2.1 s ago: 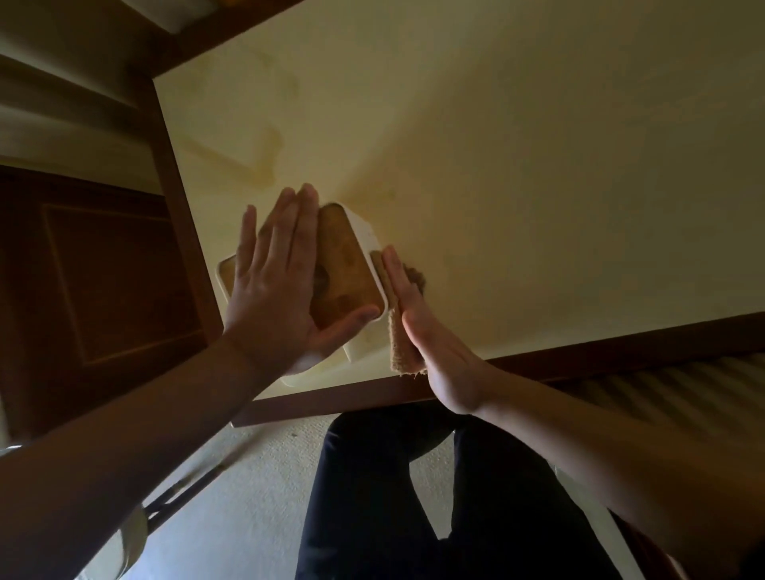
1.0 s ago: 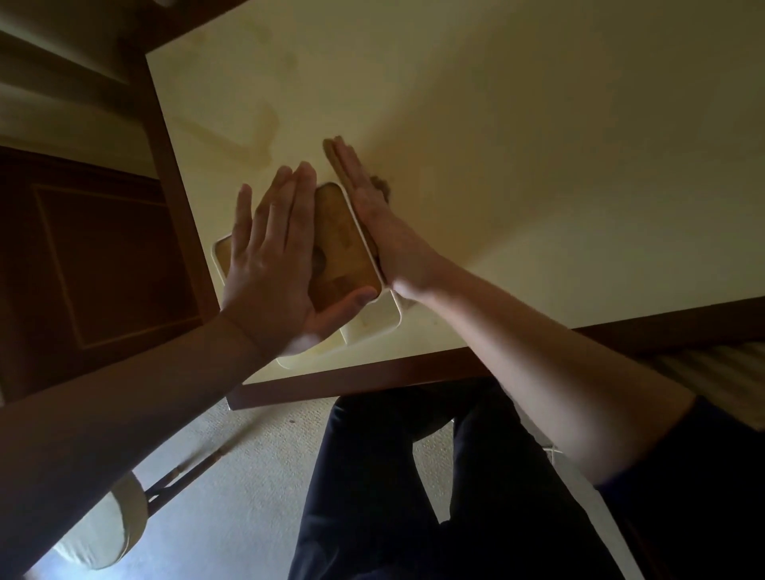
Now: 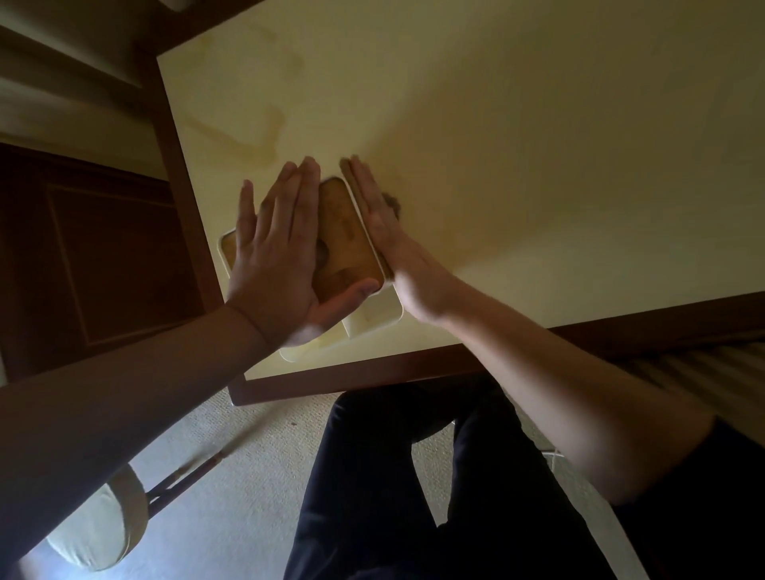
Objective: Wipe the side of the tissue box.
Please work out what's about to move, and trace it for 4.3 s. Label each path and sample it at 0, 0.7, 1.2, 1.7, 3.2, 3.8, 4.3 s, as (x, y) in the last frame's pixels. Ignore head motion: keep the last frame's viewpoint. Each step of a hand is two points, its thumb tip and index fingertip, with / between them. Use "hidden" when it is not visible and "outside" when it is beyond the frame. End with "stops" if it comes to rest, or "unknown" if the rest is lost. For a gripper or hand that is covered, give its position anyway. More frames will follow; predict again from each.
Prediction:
brown cleaning cloth: (372, 218) (357, 188) (386, 252) (390, 266) (383, 274) (388, 288) (342, 190)
left hand: (379, 274)/(307, 165) (381, 273)/(309, 166) (379, 274)/(306, 165) (380, 274)/(308, 165) (373, 277)/(298, 181) stops
right hand: (364, 213)/(352, 166) (349, 185)/(341, 142) (368, 248)/(359, 203) (382, 266)/(372, 221) (372, 265)/(358, 218) (382, 285)/(366, 239) (335, 182)/(318, 147)

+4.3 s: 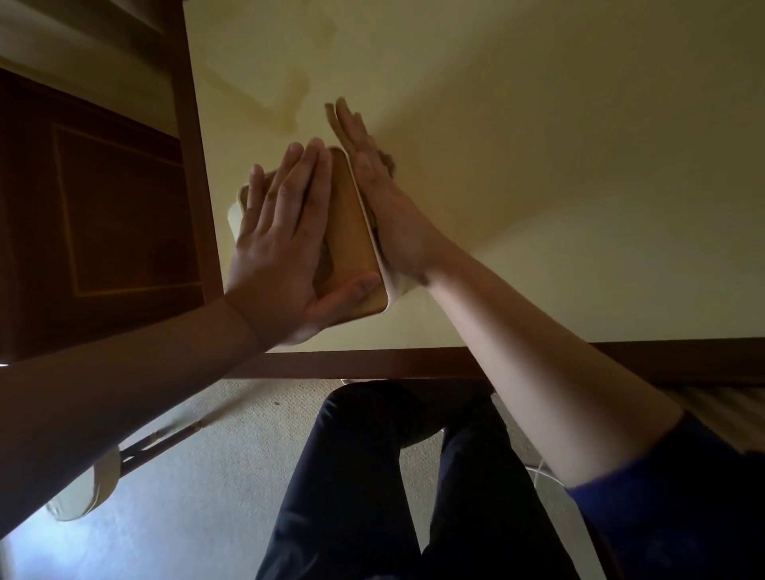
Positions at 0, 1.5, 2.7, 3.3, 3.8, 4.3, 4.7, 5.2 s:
white tissue box with wooden lid: (319, 239) (317, 243) (310, 237) (289, 235) (278, 230) (283, 242) stops
brown cleaning cloth: (359, 167) (356, 167) (381, 228) (383, 233) (320, 153) (372, 266) (332, 155) (368, 272)
left hand: (379, 264)/(318, 149) (379, 266)/(319, 151) (369, 263)/(322, 148) (338, 232)/(247, 160) (330, 269)/(281, 152) (328, 279)/(290, 159) stops
right hand: (353, 157)/(339, 118) (352, 154)/(336, 115) (370, 218)/(363, 172) (378, 226)/(366, 178) (304, 139)/(298, 102) (362, 261)/(357, 222) (308, 144)/(315, 105) (356, 257)/(358, 214)

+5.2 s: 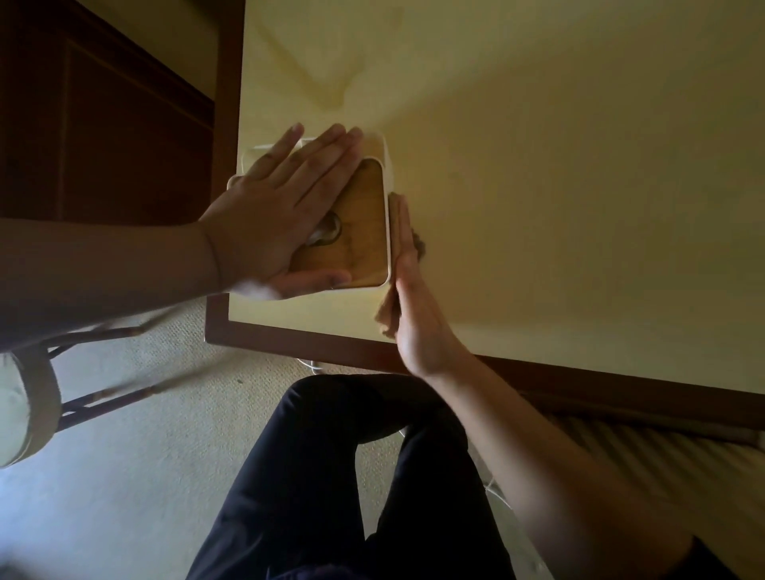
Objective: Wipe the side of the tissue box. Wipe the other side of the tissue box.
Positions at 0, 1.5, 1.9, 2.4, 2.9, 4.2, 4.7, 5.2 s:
white tissue box with wooden lid: (320, 218) (322, 218) (320, 218) (315, 222) (313, 220) (298, 220) (202, 225) (159, 222)
brown cleaning cloth: (396, 263) (393, 292) (384, 147) (388, 280) (492, 312) (456, 323) (456, 323) (428, 327)
left hand: (355, 264)/(350, 138) (356, 271)/(351, 140) (355, 273)/(355, 143) (355, 274)/(352, 143) (338, 311)/(351, 149) (345, 239)/(284, 123) (190, 233)/(176, 122) (151, 170)/(155, 73)
right hand: (391, 246)/(394, 205) (392, 285)/(394, 239) (368, 132)/(392, 92) (341, 260)/(390, 189) (513, 331)/(507, 344) (371, 283)/(396, 218) (199, 275)/(226, 209) (382, 278)/(399, 259)

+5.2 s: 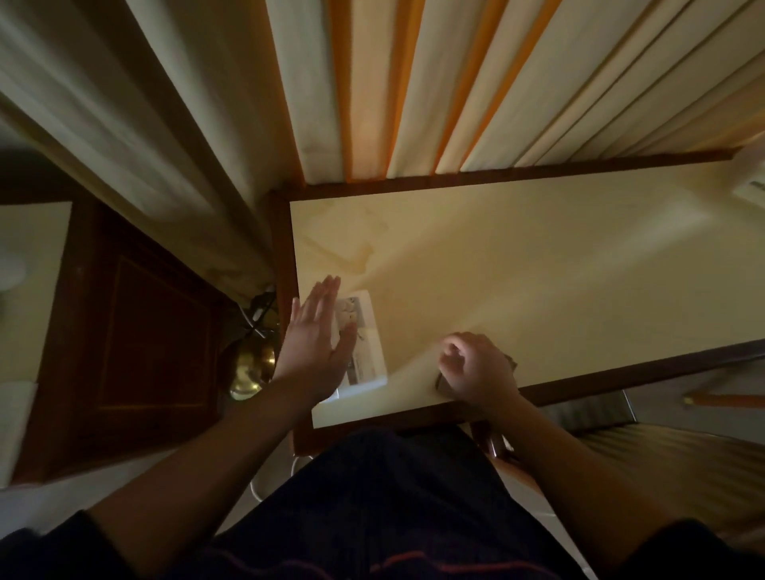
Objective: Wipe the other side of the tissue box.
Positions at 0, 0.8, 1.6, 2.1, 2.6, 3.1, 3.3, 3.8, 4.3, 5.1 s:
white tissue box with wooden lid: (343, 344) (364, 334) stops
brown cleaning cloth: (472, 374) (408, 343) (423, 375) (402, 350) (398, 345) (385, 324) (395, 348) (387, 305) (399, 351) (396, 345)
left hand: (353, 316)/(334, 274) (377, 319)/(355, 291) (374, 323)/(355, 290) (372, 323)/(356, 291) (370, 324)/(355, 291) (367, 323)/(355, 292) stops
right hand: (441, 354)/(440, 344) (407, 343)/(397, 328) (419, 370)/(409, 369) (396, 356)/(378, 336) (383, 356)/(379, 323) (372, 326)/(365, 304) (381, 356)/(375, 327) (371, 308)/(364, 283) (381, 360)/(373, 329) (377, 353)/(371, 327)

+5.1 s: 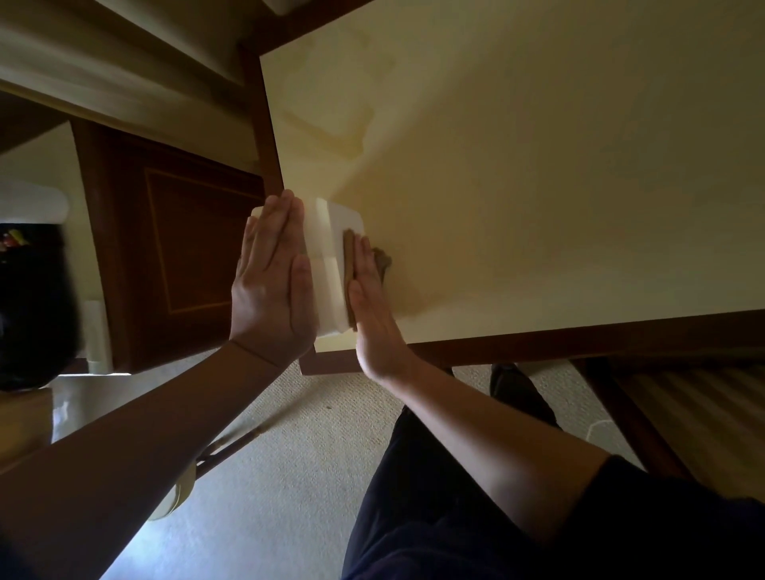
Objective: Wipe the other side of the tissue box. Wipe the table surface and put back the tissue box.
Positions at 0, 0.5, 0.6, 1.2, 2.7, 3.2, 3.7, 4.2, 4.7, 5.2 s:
white tissue box with wooden lid: (312, 264) (311, 263) (312, 264) (311, 265) (312, 268) (299, 272) (275, 282) (291, 276) (372, 255) (462, 115)
brown cleaning cloth: (357, 277) (335, 228) (343, 218) (338, 279) (338, 303) (564, 178) (451, 293) stops
left hand: (294, 253)/(288, 203) (296, 253)/(293, 203) (294, 254)/(291, 203) (290, 248)/(292, 200) (288, 248)/(290, 199) (288, 248)/(291, 201) (236, 254)/(219, 198) (269, 266)/(242, 215) (346, 249)/(288, 208) (473, 98)/(371, 63)
right hand: (353, 280)/(354, 240) (334, 228)/(332, 186) (339, 212)/(338, 177) (336, 281)/(338, 234) (337, 333)/(339, 266) (562, 225)/(565, 194) (292, 274)/(299, 204) (280, 308)/(290, 198) (423, 248)/(456, 193) (550, 109)/(558, 48)

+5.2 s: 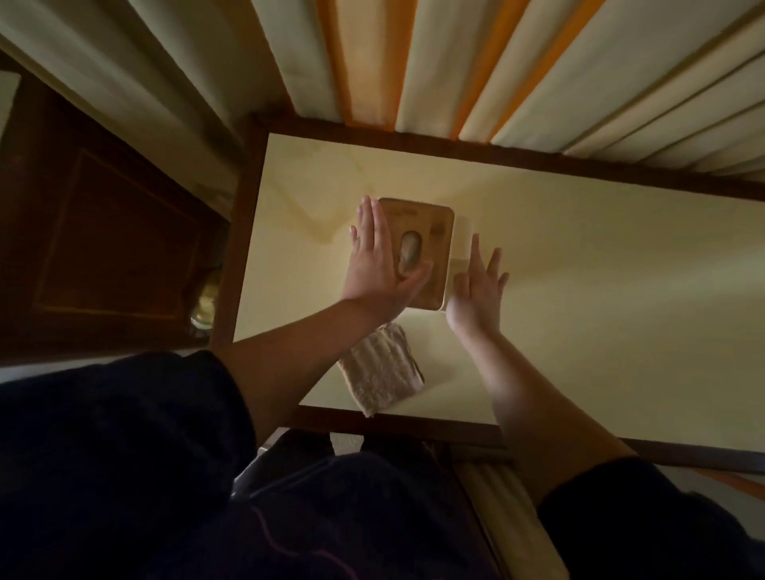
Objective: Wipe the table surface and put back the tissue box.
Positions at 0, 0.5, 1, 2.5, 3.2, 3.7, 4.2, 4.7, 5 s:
white tissue box with wooden lid: (415, 255) (462, 205) stops
brown cleaning cloth: (381, 368) (381, 368) (347, 372) (333, 292) (365, 339) (345, 382) (279, 234) (296, 310) (254, 240)
left hand: (431, 258)/(372, 203) (324, 314)/(310, 277) (253, 355)/(234, 316) (253, 312)/(239, 276) (248, 313)/(237, 278) (248, 311)/(238, 277) (242, 307)/(236, 276) stops
right hand: (466, 276)/(476, 241) (403, 357)/(402, 311) (326, 389)/(329, 345) (312, 295)/(343, 263) (347, 348)/(366, 309) (323, 387)/(352, 350) (253, 246)/(275, 209) (284, 332)/(291, 293) (243, 269)/(245, 233)

